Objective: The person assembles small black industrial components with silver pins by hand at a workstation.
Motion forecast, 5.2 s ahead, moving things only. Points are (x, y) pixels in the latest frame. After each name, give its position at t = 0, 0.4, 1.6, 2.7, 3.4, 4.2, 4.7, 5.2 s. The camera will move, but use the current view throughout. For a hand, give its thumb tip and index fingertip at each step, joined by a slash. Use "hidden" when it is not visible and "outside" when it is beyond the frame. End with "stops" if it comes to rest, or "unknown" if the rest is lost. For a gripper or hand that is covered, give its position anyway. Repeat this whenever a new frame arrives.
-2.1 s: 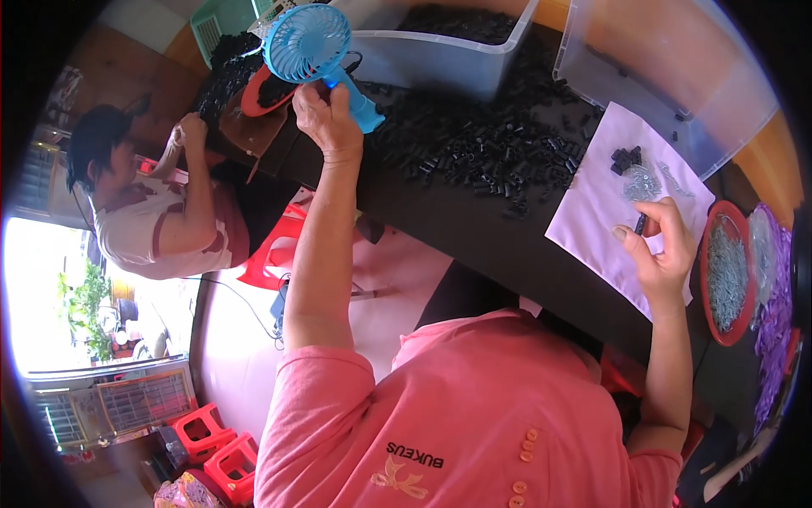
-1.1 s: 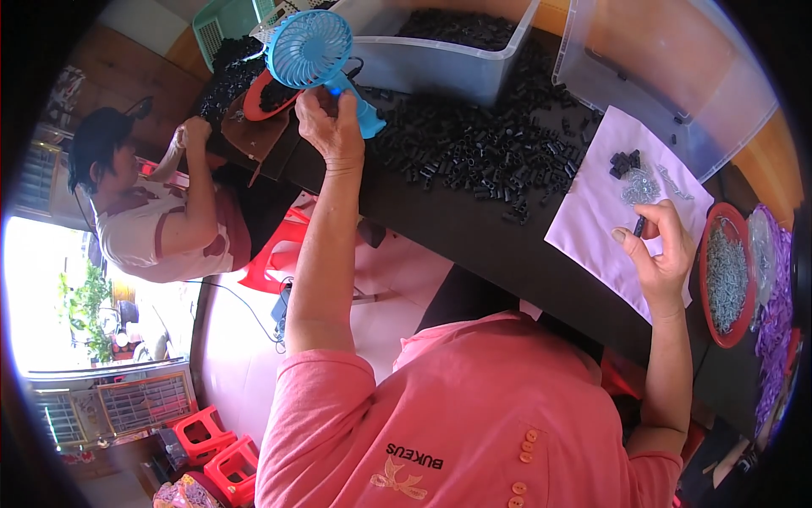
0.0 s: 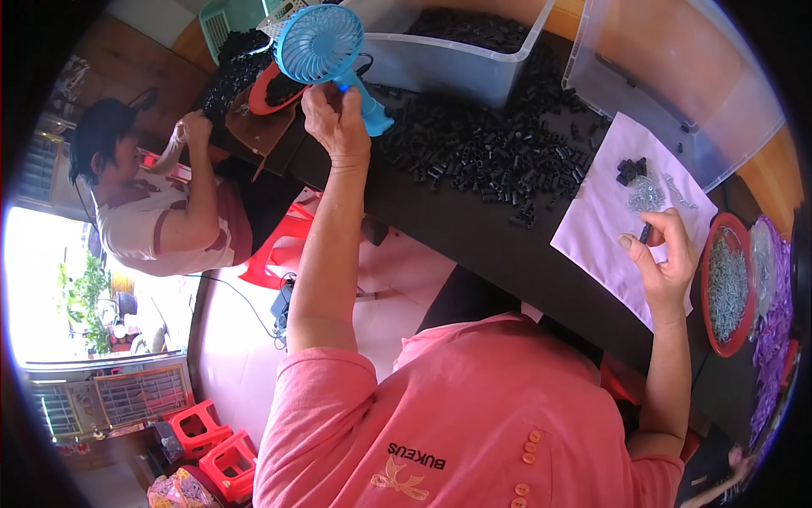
left hand: (351, 88)/(335, 86) (353, 87)/(335, 86) (359, 94)/(331, 84) (364, 81)/(344, 69) (356, 91)/(349, 69) (365, 93)/(347, 76) (338, 97)/(325, 82) (341, 98)/(329, 83)

